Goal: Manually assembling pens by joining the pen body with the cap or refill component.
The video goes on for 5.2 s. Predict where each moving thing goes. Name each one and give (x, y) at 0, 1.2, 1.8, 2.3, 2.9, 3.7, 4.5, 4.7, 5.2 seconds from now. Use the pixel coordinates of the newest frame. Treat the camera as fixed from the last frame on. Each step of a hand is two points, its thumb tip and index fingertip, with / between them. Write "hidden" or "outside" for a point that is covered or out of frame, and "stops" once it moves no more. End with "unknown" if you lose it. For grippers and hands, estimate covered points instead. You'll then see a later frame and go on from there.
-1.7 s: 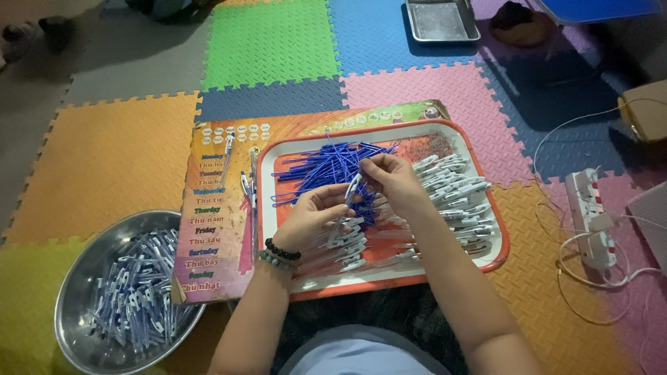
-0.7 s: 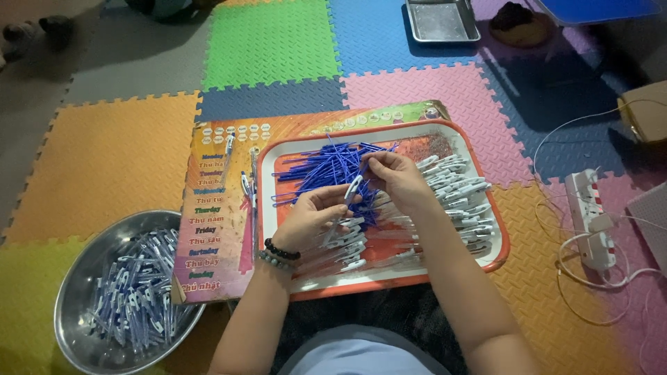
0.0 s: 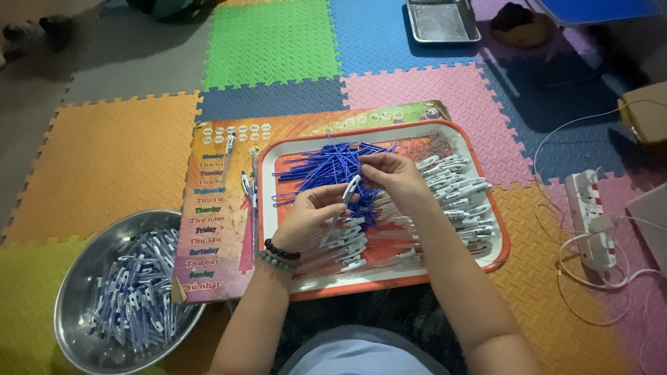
clear pen with white clip: (344, 204) (337, 215) (315, 204) (314, 202) (320, 199) (286, 208) hidden hidden hidden
blue ink refill: hidden hidden (356, 174) (352, 177) (402, 146) (461, 135) (477, 129) (482, 126) (484, 129)
left hand: (346, 207)/(349, 184) (342, 201)/(340, 179) (321, 188)/(324, 186) (320, 187)/(324, 186) (324, 192)/(321, 167) (290, 208)/(304, 192) (239, 190)/(234, 182) (240, 183)/(239, 185) (253, 201)/(246, 201)
right hand: (364, 168)/(362, 158) (347, 181)/(343, 176) (376, 159)/(374, 151) (365, 166)/(359, 169) (409, 140)/(409, 142) (456, 135)/(459, 136) (457, 133)/(462, 130) (459, 131)/(459, 132) (447, 134)/(454, 133)

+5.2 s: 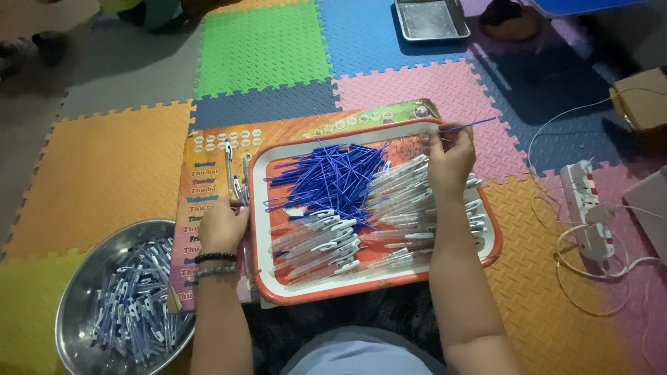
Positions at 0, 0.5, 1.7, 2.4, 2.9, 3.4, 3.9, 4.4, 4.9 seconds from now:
clear pen with white clip: (239, 200) (251, 190) (325, 192) (326, 194) (327, 194) (334, 208) (332, 214) (323, 212) (320, 208)
blue ink refill: (468, 125) (435, 136) (356, 173) (352, 178) (348, 185) (362, 170) (374, 157) (357, 162) hidden
left hand: (247, 209)/(240, 209) (250, 163)/(257, 154) (328, 199)/(319, 167) (333, 200)/(323, 168) (334, 198)/(323, 167) (339, 212)/(339, 187) (335, 215)/(339, 191) (329, 205)/(327, 176) (329, 200)/(326, 173)
right hand: (433, 132)/(440, 130) (403, 139)/(410, 139) (334, 184)/(339, 177) (330, 186)/(336, 181) (329, 189)/(330, 185) (346, 168)/(347, 175) (360, 156)/(354, 157) (351, 163)/(345, 166) (347, 168)/(336, 163)

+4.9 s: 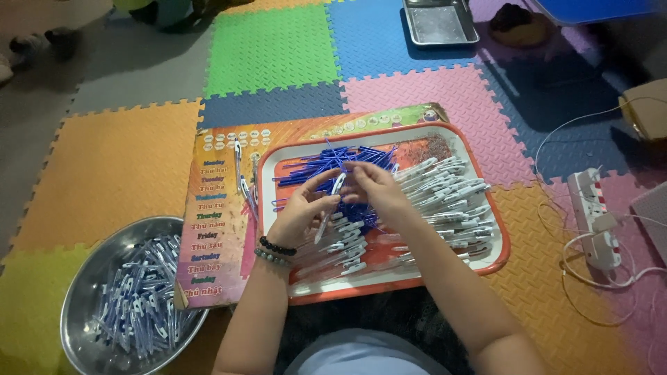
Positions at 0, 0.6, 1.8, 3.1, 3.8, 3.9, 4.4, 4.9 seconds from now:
clear pen with white clip: (329, 206) (309, 203) (303, 199) hidden hidden hidden hidden hidden
clear pen with white clip: (248, 199) (248, 199) (248, 199) (243, 194) (327, 190) (338, 193) (326, 190) (332, 192)
blue ink refill: hidden (344, 185) (400, 149) (454, 137) (394, 153) (381, 157) (359, 173) (362, 179)
left hand: (339, 198)/(336, 172) (321, 189)/(326, 190) (308, 186)/(312, 167) (247, 196)/(239, 197) (329, 188)/(334, 174) (334, 191)/(337, 176) (328, 191)/(328, 169) (331, 195)/(330, 169)
right hand: (358, 166)/(347, 162) (350, 178)/(346, 170) (395, 147)/(394, 148) (440, 137)/(442, 139) (371, 160)/(377, 156) (358, 166)/(363, 162) (342, 183)/(348, 175) (338, 185)/(345, 181)

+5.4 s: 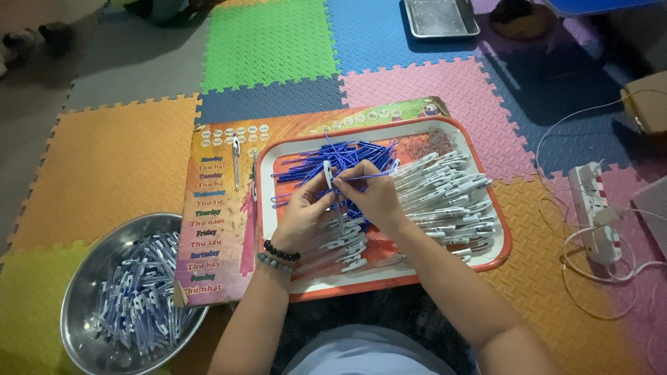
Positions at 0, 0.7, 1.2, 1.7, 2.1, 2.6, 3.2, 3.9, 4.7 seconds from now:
clear pen with white clip: (333, 193) (334, 198) (343, 210) (340, 215) (340, 212) (338, 214) (336, 219) (307, 212) (306, 212)
blue ink refill: (364, 177) (378, 172) (382, 167) (394, 161) (389, 166) (387, 168) (386, 168) hidden hidden
left hand: (333, 193)/(332, 167) (333, 194)/(332, 173) (341, 208)/(346, 187) (341, 208)/(348, 188) (339, 209)/(345, 187) (338, 208)/(345, 186) (337, 207)/(343, 185) (318, 192)/(322, 190) (317, 192)/(321, 189)
right hand: (334, 185)/(341, 182) (354, 172)/(355, 165) (355, 166)/(358, 172) (368, 153)/(359, 150) (360, 161)/(361, 168) (359, 168)/(357, 168) (359, 164)/(358, 162) (357, 173)/(354, 163) (365, 162)/(360, 168)

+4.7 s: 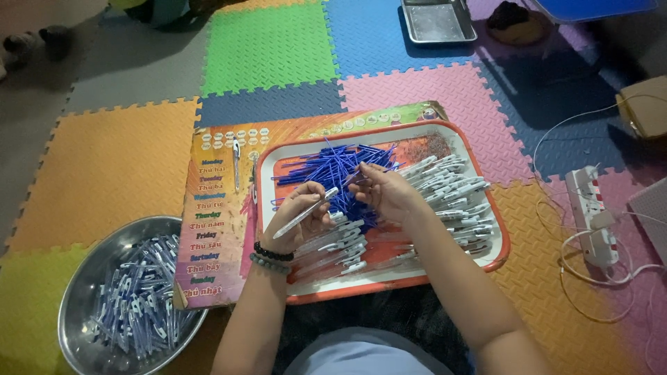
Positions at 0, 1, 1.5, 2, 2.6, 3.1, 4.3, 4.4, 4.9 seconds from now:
clear pen with white clip: (237, 167) (237, 167) (236, 161) (254, 149) (336, 187) (337, 188) (348, 209) (347, 212) (346, 215)
blue ink refill: (351, 178) (459, 131) (398, 163) (397, 144) (367, 172) (368, 174) (386, 165) (386, 165) (391, 163)
left hand: (317, 193)/(322, 190) (321, 231)/(325, 219) (237, 165)/(228, 160) (266, 156)/(258, 141) (336, 192)/(333, 171) (340, 193)/(334, 172) (353, 214)/(355, 198) stops
right hand: (365, 163)/(360, 169) (446, 130)/(447, 135) (367, 176)/(368, 171) (377, 162)/(380, 158) (342, 182)/(346, 175) (342, 185)/(347, 180) (356, 167)/(360, 174) (357, 165)/(361, 173) (369, 157)/(361, 161)

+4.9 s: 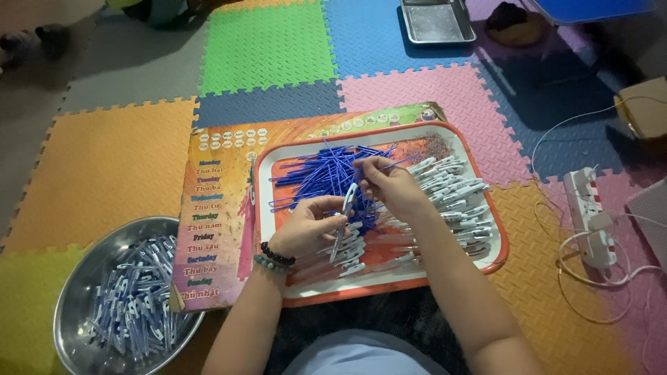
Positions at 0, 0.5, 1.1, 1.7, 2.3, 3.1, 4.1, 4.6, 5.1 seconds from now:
clear pen with white clip: (343, 221) (340, 224) (334, 216) (322, 215) (314, 202) (320, 211) (311, 226) hidden hidden
blue ink refill: (389, 167) (401, 161) (373, 167) hidden hidden hidden hidden hidden hidden
blue ink refill: hidden hidden hidden hidden hidden (349, 177) (381, 151) (439, 119) (454, 119)
left hand: (346, 219)/(350, 203) (343, 221)/(347, 204) (339, 210)/(339, 192) (332, 202)/(330, 194) (313, 189)/(317, 189) (321, 202)/(332, 182) (316, 232)/(322, 220) (250, 189)/(247, 184) (247, 185)/(248, 179)
right hand: (366, 161)/(359, 165) (376, 155)/(371, 153) (349, 183)/(362, 149) (345, 177)/(333, 181) (345, 184)/(339, 187) (360, 167)/(351, 170) (367, 163)/(368, 163) (425, 135)/(429, 129) (435, 133)/(437, 133)

